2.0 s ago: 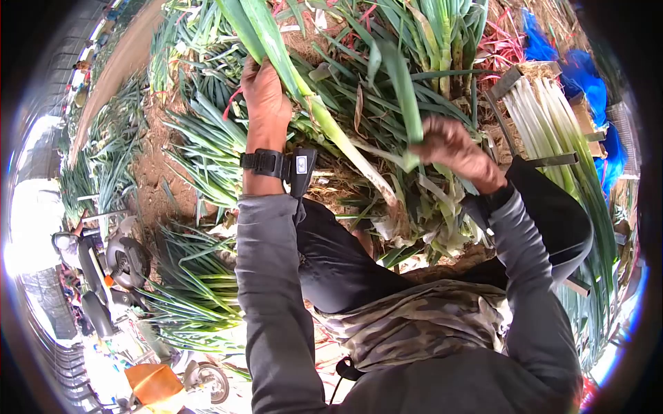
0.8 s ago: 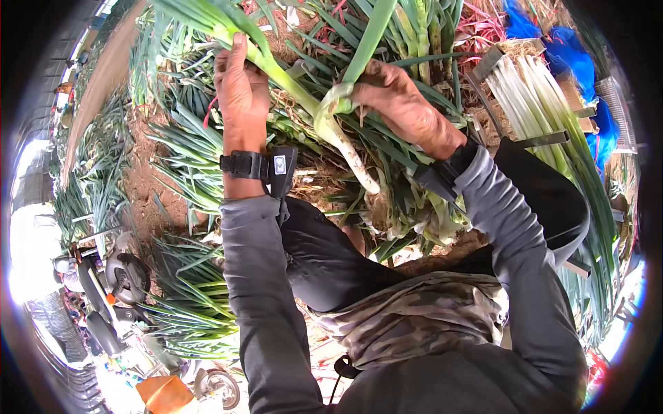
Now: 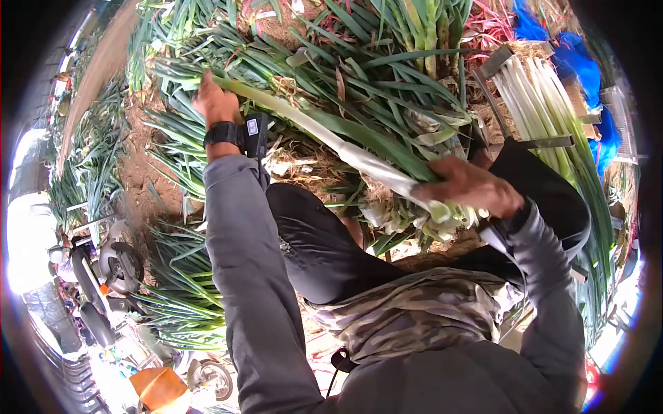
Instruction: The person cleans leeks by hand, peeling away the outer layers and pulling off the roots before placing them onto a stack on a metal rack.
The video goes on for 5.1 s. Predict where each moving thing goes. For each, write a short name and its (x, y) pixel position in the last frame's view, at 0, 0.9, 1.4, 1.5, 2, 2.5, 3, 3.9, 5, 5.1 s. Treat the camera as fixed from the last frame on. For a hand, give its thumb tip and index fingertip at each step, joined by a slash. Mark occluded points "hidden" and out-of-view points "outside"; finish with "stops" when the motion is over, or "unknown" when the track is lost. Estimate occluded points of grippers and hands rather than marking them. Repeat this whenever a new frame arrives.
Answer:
slender leek with a long white stem: (252, 95) (236, 86) (237, 94) (231, 101) (261, 31) (377, 3) (515, 73) (583, 149) (607, 134) (607, 142)
left hand: (224, 76)/(214, 75) (210, 84)/(178, 79) (217, 86)/(197, 82) (179, 90)/(181, 101) (218, 21)/(213, 29) (307, 9)/(321, 5) (339, 25)/(344, 26) (370, 50)/(372, 55) (621, 178)/(613, 151) (622, 170)/(616, 158)
right hand: (417, 197)/(419, 191) (409, 177)/(416, 151) (415, 228)/(397, 199) (443, 259)/(432, 242) (391, 187)/(398, 167) outside unknown

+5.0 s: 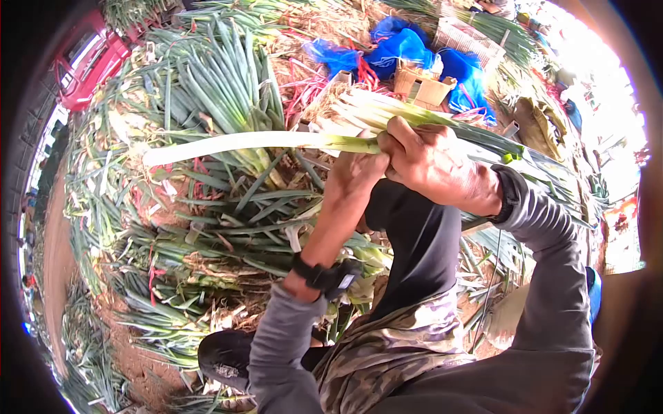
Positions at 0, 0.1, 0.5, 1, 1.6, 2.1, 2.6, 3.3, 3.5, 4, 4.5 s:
slender leek with a long white stem: (347, 143) (349, 150) (361, 162) (334, 160) (338, 172) (355, 174) (308, 157) (192, 264) (187, 258) (191, 264) (160, 264)
left hand: (387, 157)/(381, 135) (381, 151)/(386, 137) (370, 155)/(373, 144) (291, 123)/(323, 119) (319, 169)/(325, 159) (185, 172)/(218, 135) (207, 162)/(231, 149) (138, 238)/(146, 224) (132, 242)/(139, 229) (145, 240)/(140, 226) (127, 251)/(121, 250)
right hand: (397, 161)/(396, 146) (392, 174)/(391, 150) (396, 182)/(390, 139) (407, 185)/(396, 150) (391, 188)/(378, 158) (403, 183)/(393, 166) (334, 141)/(297, 139) (211, 280)/(201, 254) (200, 267)/(192, 247) (189, 262)/(188, 249) (229, 257)/(233, 252)

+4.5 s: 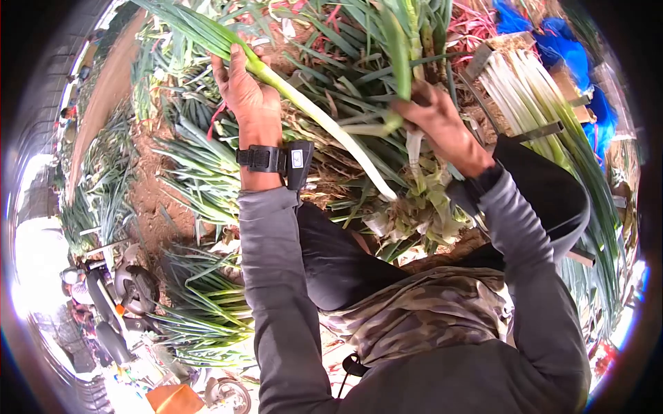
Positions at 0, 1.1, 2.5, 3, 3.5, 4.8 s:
slender leek with a long white stem: (275, 81) (308, 68) (272, 85) (228, 95) (351, 36) (589, 148)
left hand: (237, 47)/(223, 46) (285, 43)/(229, 33) (229, 80)/(202, 76) (192, 98)/(187, 97) (319, 52)/(320, 45) (419, 169)/(423, 145)
right hand: (395, 114)/(396, 112) (337, 97)/(347, 86) (419, 175)/(423, 169) (400, 176)/(403, 162) (376, 33)/(366, 31) (589, 169)/(589, 161)

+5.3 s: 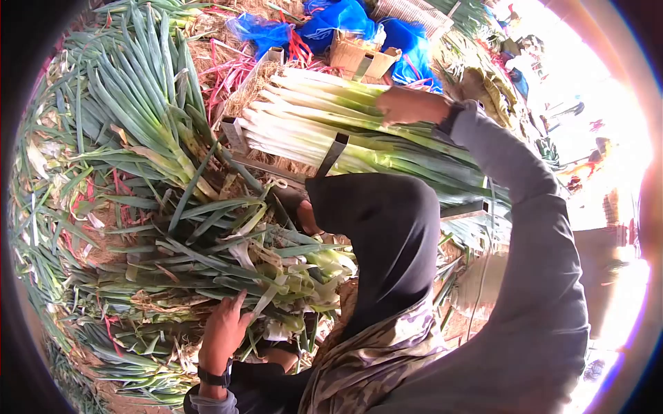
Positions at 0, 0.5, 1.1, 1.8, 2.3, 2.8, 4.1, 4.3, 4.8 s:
slender leek with a long white stem: (381, 103) (383, 107) (357, 101) (354, 101) hidden hidden hidden hidden hidden
thick leek with broad green leaves: hidden hidden hidden hidden hidden (141, 370) (160, 378) outside hidden
left hand: (252, 317)/(243, 292) (258, 320)/(250, 293) (258, 319)/(253, 293) (258, 320)/(252, 294) (172, 295)/(163, 275) (108, 398)/(103, 380) (109, 364)/(106, 354) (114, 358)/(118, 351) (123, 334)/(126, 319)
right hand: (387, 128)/(391, 116) (386, 128)/(388, 121) (340, 112)/(341, 110) (338, 108)/(317, 95) (155, 137)/(189, 141) (180, 305)/(171, 297) (242, 298)/(240, 290) (200, 327)/(199, 307) (242, 378)/(240, 350)

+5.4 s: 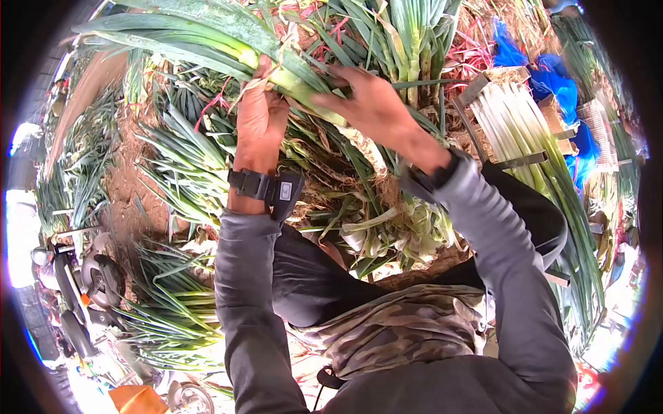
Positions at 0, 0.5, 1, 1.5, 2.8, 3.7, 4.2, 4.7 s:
thick leek with broad green leaves: (295, 88) (225, 99) (234, 102) (281, 84) (298, 95) (218, 93) (218, 110) (203, 106)
left hand: (265, 60)/(268, 59) (188, 69)/(187, 70) (208, 69)/(190, 69) (254, 58)/(247, 51) (253, 52)/(262, 45) (174, 72)/(184, 64) (164, 95)/(169, 92) (167, 93)/(161, 97)
right hand: (317, 99)/(334, 69) (379, 172)/(376, 179) (375, 163)/(376, 146) (291, 99)/(293, 75) (315, 80)/(316, 75) (420, 213)/(420, 201) (348, 181)/(356, 171) (397, 187)/(399, 171)

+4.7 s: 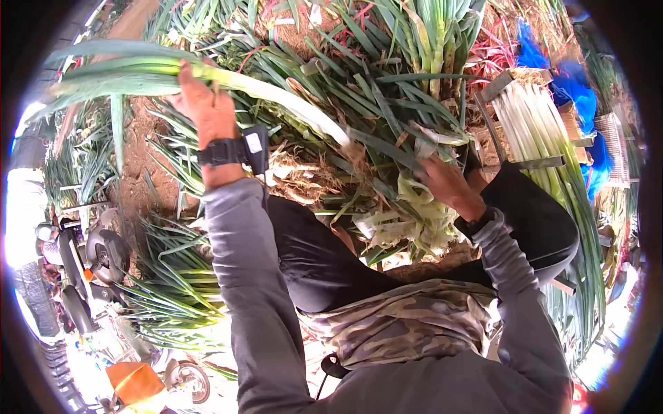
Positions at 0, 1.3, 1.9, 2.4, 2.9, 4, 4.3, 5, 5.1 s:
thick leek with broad green leaves: (223, 78) (285, 43) (318, 61) (351, 75) (276, 60) (284, 52) (293, 54) (314, 47) (312, 49)
left hand: (185, 63)/(178, 68) (257, 26)/(265, 17) (292, 25)/(298, 14) (333, 33)/(336, 27) (242, 29)/(235, 31) (253, 31)/(256, 26) (235, 30)/(262, 15) (275, 23)/(271, 25) (274, 26)/(265, 29)
right hand: (416, 175)/(419, 159) (335, 40)/(339, 34) (310, 37)/(319, 34) (350, 53)/(360, 42) (386, 86)/(384, 88) (315, 90)/(323, 74) (320, 89)/(323, 81) (367, 74)/(365, 72) (366, 80)/(365, 79)

